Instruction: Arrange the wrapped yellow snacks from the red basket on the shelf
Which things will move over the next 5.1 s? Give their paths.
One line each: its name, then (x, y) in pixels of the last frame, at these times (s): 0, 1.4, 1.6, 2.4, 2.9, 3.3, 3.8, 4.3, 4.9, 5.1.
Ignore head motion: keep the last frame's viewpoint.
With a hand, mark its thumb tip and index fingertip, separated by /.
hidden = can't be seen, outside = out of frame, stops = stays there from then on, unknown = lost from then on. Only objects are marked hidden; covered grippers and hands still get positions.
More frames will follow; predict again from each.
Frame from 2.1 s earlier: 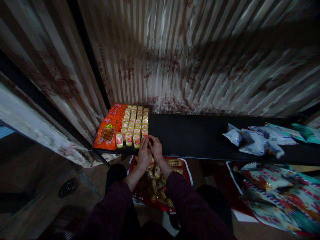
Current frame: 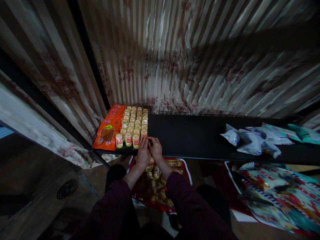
left hand: (146, 150)/(149, 140) (151, 168)/(156, 156) (157, 180)/(159, 166) (164, 191)/(164, 179) (165, 194)/(165, 180) (162, 189)/(163, 176) (159, 183)/(158, 172) (158, 181)/(158, 171) (160, 181)/(158, 171) (162, 182)/(158, 170)
right hand: (149, 142)/(147, 139) (156, 156)/(152, 153) (159, 168)/(155, 163) (168, 183)/(170, 174) (168, 181)/(168, 175) (168, 180)/(167, 175) (166, 182)/(164, 173) (166, 184)/(165, 172) stops

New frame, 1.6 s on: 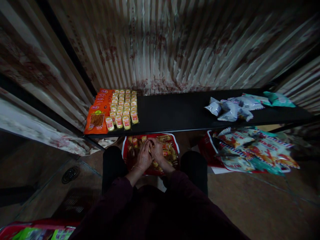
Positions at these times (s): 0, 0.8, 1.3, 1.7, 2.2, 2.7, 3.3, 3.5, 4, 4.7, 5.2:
wrapped yellow snack with red label: hidden (158, 148) (158, 150) (156, 149) (153, 149) stops
left hand: (149, 152)/(151, 141) (157, 161)/(157, 151) (158, 162)/(157, 152) (154, 159)/(155, 149) (151, 155)/(151, 146) (151, 153)/(151, 146) (153, 153)/(150, 145) (154, 153)/(150, 145) (152, 152)/(148, 145) (151, 152)/(147, 145) (152, 152)/(151, 148)
right hand: (151, 142)/(147, 139) (160, 154)/(162, 147) (159, 152)/(160, 148) (159, 151)/(159, 148) (158, 153)/(156, 146) (157, 154)/(157, 146) (156, 154)/(156, 146) (156, 155)/(155, 146) stops

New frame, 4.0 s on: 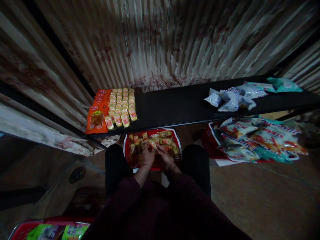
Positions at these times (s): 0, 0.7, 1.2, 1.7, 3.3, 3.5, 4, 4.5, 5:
left hand: (153, 148)/(149, 142) (152, 148)/(147, 142) (153, 148)/(151, 144) (154, 148)/(151, 145) (150, 151)/(149, 148) (150, 151)/(149, 149) (152, 149)/(149, 149) (153, 150)/(151, 147) (153, 150)/(152, 147)

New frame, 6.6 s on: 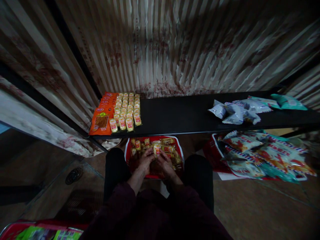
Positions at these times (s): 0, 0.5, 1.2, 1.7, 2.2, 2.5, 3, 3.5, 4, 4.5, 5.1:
wrapped yellow snack with red label: (157, 151) (155, 151) (153, 146) (148, 137) (142, 130) (140, 127) (138, 123) (136, 123) stops
left hand: (156, 156)/(153, 150) (155, 156)/(152, 151) (151, 150)/(149, 146) (146, 143)/(144, 138) (140, 138)/(140, 133) (139, 139)/(138, 131) (137, 137)/(138, 129) (138, 137)/(140, 128) (138, 137)/(140, 127) (138, 135)/(139, 125) (138, 136)/(138, 125)
right hand: (158, 155)/(158, 149) (157, 156)/(157, 151) (155, 152)/(156, 146) (149, 144)/(149, 138) (143, 135)/(144, 130) (141, 131)/(142, 127) (141, 128)/(140, 124) (141, 128)/(140, 125) (141, 127)/(141, 124) (141, 126)/(140, 122) (139, 125)/(140, 120)

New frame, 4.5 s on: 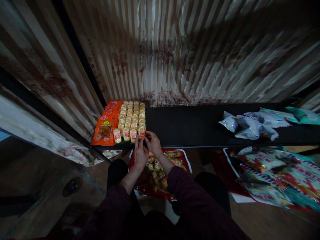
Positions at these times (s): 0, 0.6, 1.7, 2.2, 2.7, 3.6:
left hand: (143, 148)/(145, 137) (143, 149)/(143, 136) (143, 149)/(143, 136) (143, 149)/(143, 137) (143, 149)/(144, 138) (147, 164)/(151, 156)
right hand: (146, 138)/(145, 133) (145, 136)/(145, 131) (144, 135)/(145, 131) (143, 135)/(145, 129) (144, 136)/(147, 130) (153, 149)/(150, 146)

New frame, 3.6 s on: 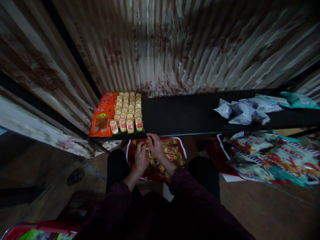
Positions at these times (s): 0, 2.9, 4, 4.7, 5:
left hand: (144, 152)/(148, 144) (151, 165)/(154, 159) (155, 162)/(154, 154) (157, 158)/(153, 153) (157, 158)/(154, 152)
right hand: (150, 137)/(147, 135) (156, 161)/(156, 157) (159, 161)/(160, 155) (160, 162)/(160, 158) (161, 159)/(160, 157)

